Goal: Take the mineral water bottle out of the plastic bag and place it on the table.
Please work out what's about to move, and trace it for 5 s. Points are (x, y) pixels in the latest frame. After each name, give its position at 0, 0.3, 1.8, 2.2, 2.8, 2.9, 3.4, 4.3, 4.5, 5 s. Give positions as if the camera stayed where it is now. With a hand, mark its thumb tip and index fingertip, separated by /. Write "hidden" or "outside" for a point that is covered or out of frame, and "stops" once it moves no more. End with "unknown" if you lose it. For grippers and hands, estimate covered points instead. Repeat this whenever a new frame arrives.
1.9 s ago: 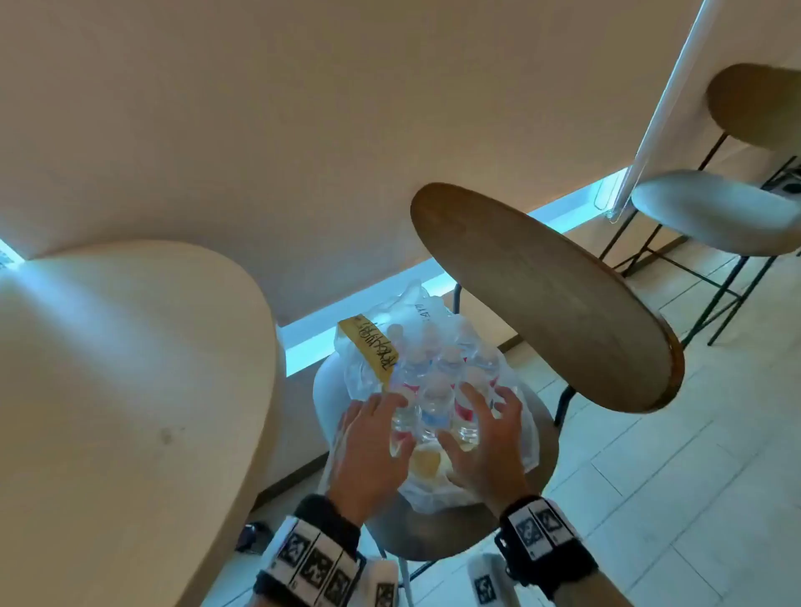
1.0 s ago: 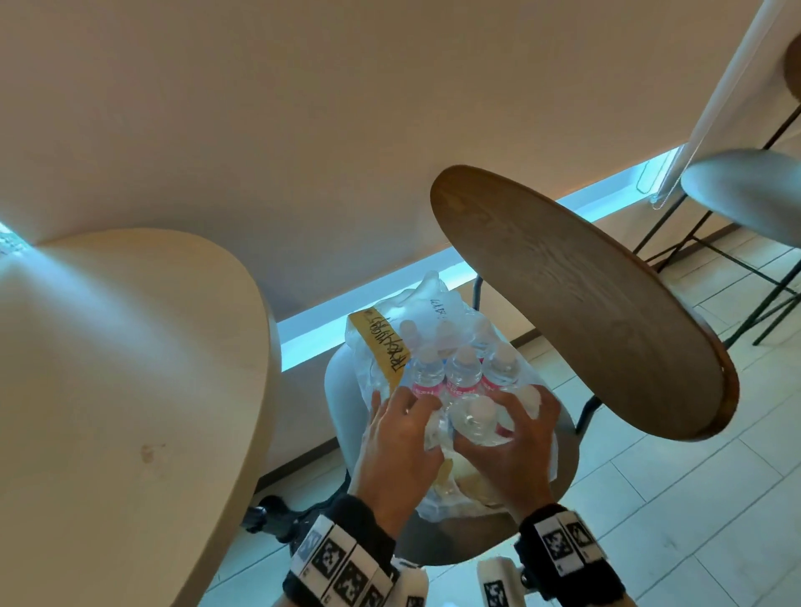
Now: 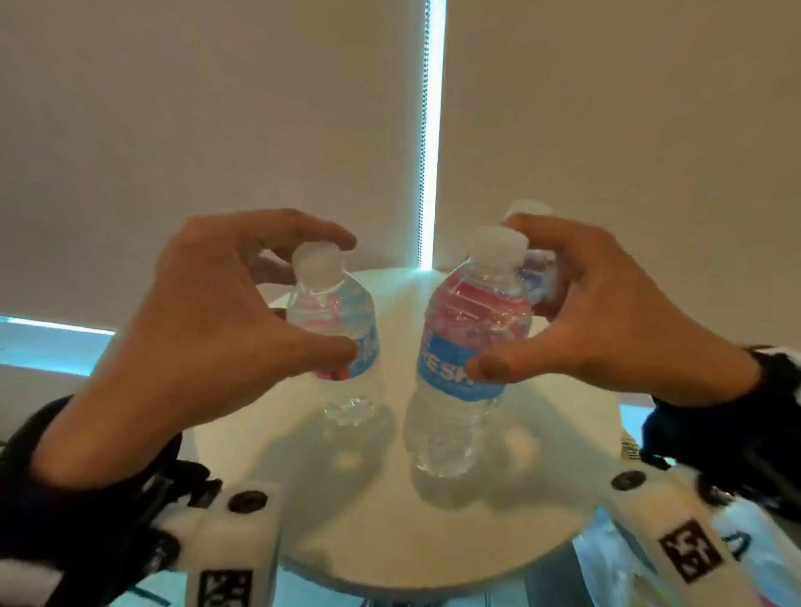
water bottle with pink and blue label: (338, 335) (236, 345) hidden hidden hidden hidden hidden (231, 320) stops
water bottle with pink and blue label: (466, 353) (300, 372) hidden hidden hidden hidden hidden (285, 337) stops
water bottle with pink and blue label: (528, 269) (350, 306) hidden hidden hidden hidden hidden (326, 294) stops
water bottle with pink and blue label: hidden hidden hidden hidden hidden hidden (730, 561) (530, 408) (415, 409) (358, 390)
water bottle with pink and blue label: (740, 592) (740, 592) (740, 592) (740, 592) (735, 601) (734, 602) outside (651, 338) (501, 339) (403, 324)
left hand: (363, 370)/(356, 250) (259, 347)/(258, 254) outside outside outside/(753, 553) outside/(757, 571) outside/(774, 562) (623, 448)/(595, 281) (480, 404)/(430, 268) (407, 366)/(327, 270)
right hand: (479, 383)/(475, 294) (289, 378)/(291, 310) outside outside outside/(785, 586) outside/(785, 599) outside (661, 331)/(686, 244) (486, 330)/(510, 263) (376, 315)/(394, 258)

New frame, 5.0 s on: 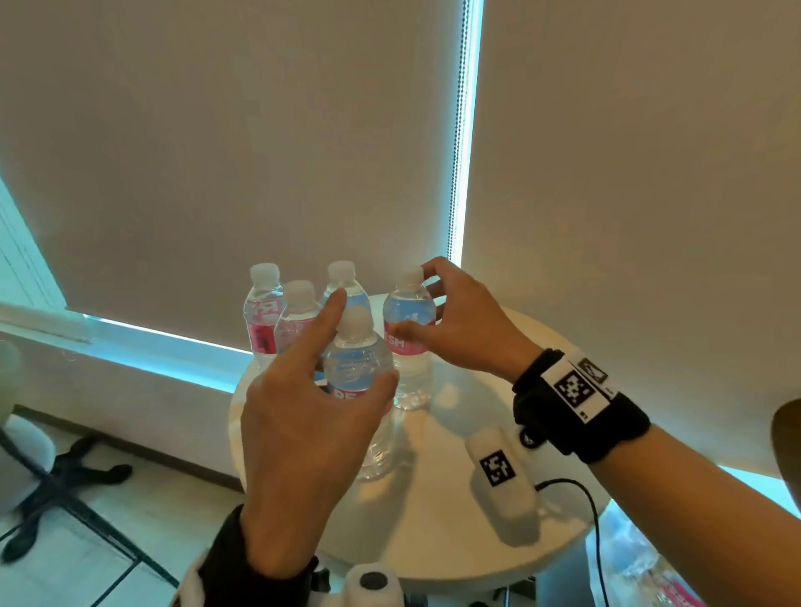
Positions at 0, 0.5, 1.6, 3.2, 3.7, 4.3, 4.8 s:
water bottle with pink and blue label: (409, 338) (419, 314) stops
water bottle with pink and blue label: hidden hidden hidden (656, 464) (446, 389) (443, 376) (433, 371)
water bottle with pink and blue label: hidden hidden hidden (776, 403) (495, 337) (476, 332) (474, 325)
left hand: (400, 371)/(339, 286) (414, 376)/(327, 298) (675, 601)/(695, 561) (748, 559)/(732, 385) (497, 389)/(457, 288) (489, 375)/(436, 282) outside/(766, 496)
right hand: (387, 329)/(408, 280) (427, 329)/(450, 277) outside/(737, 587) (777, 426)/outside (485, 324)/(494, 280) (457, 321)/(473, 279) (707, 411)/(718, 384)

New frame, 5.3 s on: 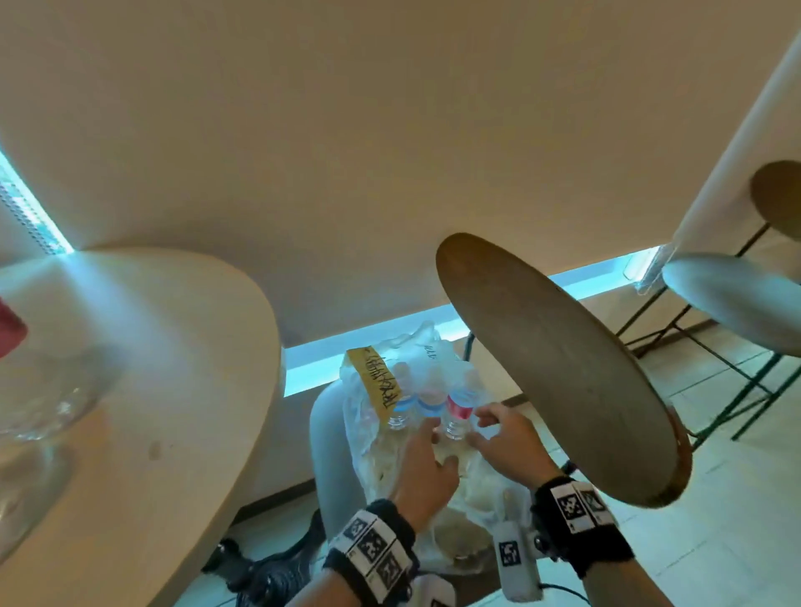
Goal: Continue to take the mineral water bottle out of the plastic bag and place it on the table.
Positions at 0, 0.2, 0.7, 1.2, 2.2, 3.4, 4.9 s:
water bottle with pink and blue label: hidden hidden hidden (445, 432) (393, 421) outside (17, 383)
water bottle with pink and blue label: (461, 403) (464, 399) (469, 404) (476, 407) (444, 313) (66, 294) (72, 293)
left hand: (455, 453)/(446, 420) (446, 429)/(438, 389) (458, 424)/(426, 387) (455, 447)/(450, 406) (448, 480)/(384, 352) (11, 383)/outside (409, 436)/(393, 400)
right hand: (464, 435)/(468, 418) (448, 429)/(468, 395) (455, 420)/(476, 397) (446, 405)/(472, 389) (436, 316)/(447, 260) outside/(6, 219) (420, 444)/(423, 405)

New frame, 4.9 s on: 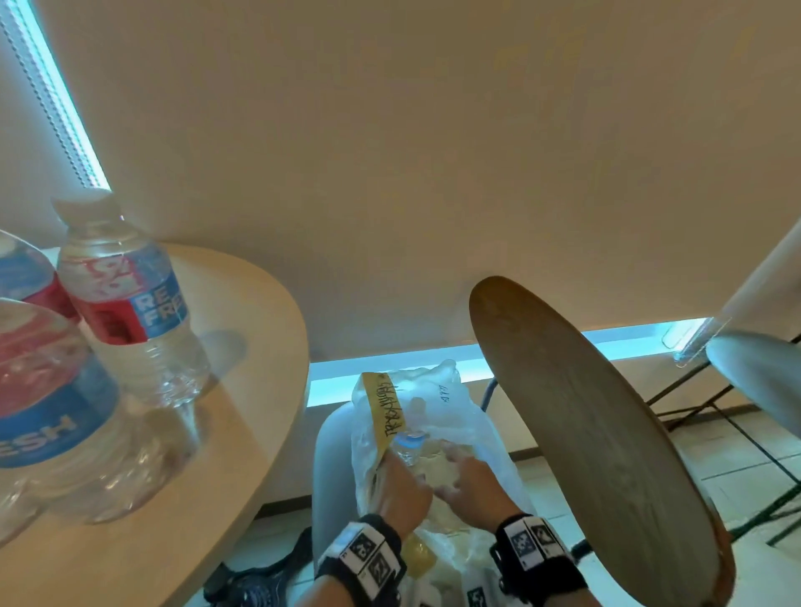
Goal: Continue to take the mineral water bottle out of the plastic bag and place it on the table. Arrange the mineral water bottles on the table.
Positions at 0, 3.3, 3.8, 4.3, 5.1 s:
left hand: (419, 479)/(408, 437) outside outside outside outside
right hand: (429, 489)/(437, 447) outside (39, 169)/(19, 125) (11, 178)/(8, 137) (7, 140)/(45, 114)

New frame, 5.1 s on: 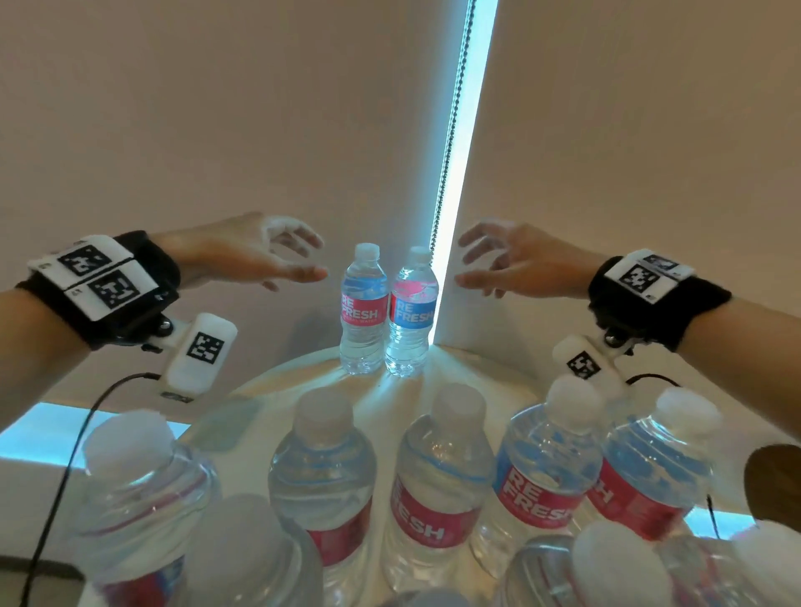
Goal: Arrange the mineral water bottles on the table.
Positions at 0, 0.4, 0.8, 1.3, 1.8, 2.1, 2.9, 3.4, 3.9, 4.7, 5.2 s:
water bottle with pink and blue label: (140, 532) (140, 532) (140, 532) (161, 480) (366, 341) (441, 326) (460, 319) (466, 319) (489, 334) stops
water bottle with pink and blue label: (324, 501) (324, 501) (324, 501) (324, 501) (324, 501) (324, 501) (324, 501) (324, 501) (324, 501) (332, 495) (327, 377)
water bottle with pink and blue label: (541, 482) (541, 482) (541, 482) (541, 482) (541, 482) (541, 482) (541, 482) (541, 482) (541, 482) (556, 467) (487, 352)
water bottle with pink and blue label: (645, 476) (645, 476) (645, 476) (669, 472) (572, 352) (540, 338) (512, 320) (520, 320) (523, 344) stops
right hand: (454, 281)/(455, 253) (650, 320)/(632, 307) unknown

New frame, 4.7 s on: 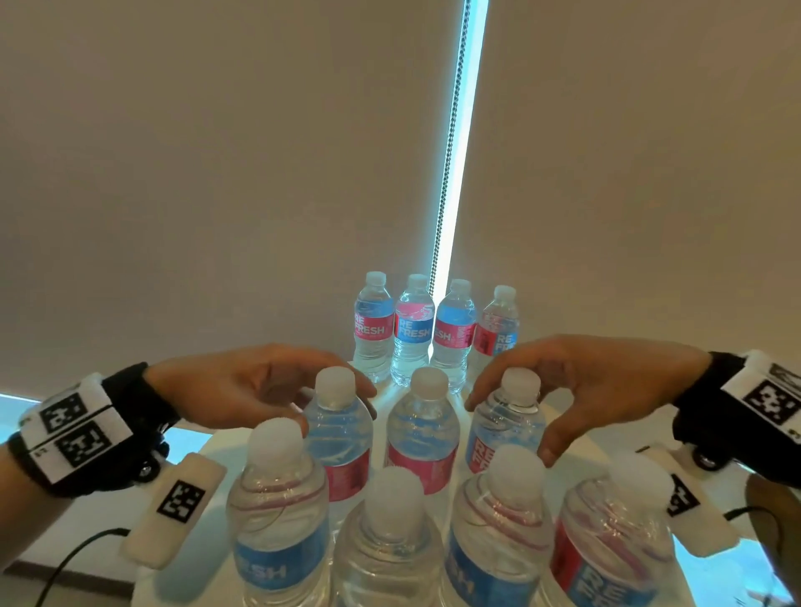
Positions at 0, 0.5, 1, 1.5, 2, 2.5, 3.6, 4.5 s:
water bottle with pink and blue label: (279, 526) (279, 526) (279, 526) (279, 526) (279, 526) (279, 526) (423, 360) (458, 360)
water bottle with pink and blue label: (338, 444) (338, 366) (359, 345) (364, 343) (368, 333) stops
water bottle with pink and blue label: (423, 444) (423, 444) (423, 444) (423, 444) (423, 444) (423, 444) (506, 373) (508, 360)
water bottle with pink and blue label: (504, 432) (460, 351) (410, 351) stops
left hand: (324, 417)/(371, 382) (343, 330)/(355, 309) (377, 313)/(375, 302) (383, 316)/(374, 303) (351, 317)/(344, 292) (230, 427)/(260, 394) (441, 370)/(435, 326) (497, 361)/(453, 325)
right hand: (529, 455)/(470, 394) (461, 352)/(454, 311) (403, 340)/(410, 305) (402, 340)/(408, 302) (424, 317)/(429, 275) (469, 414)/(418, 375) (506, 367)/(495, 337) (497, 350)/(501, 325)

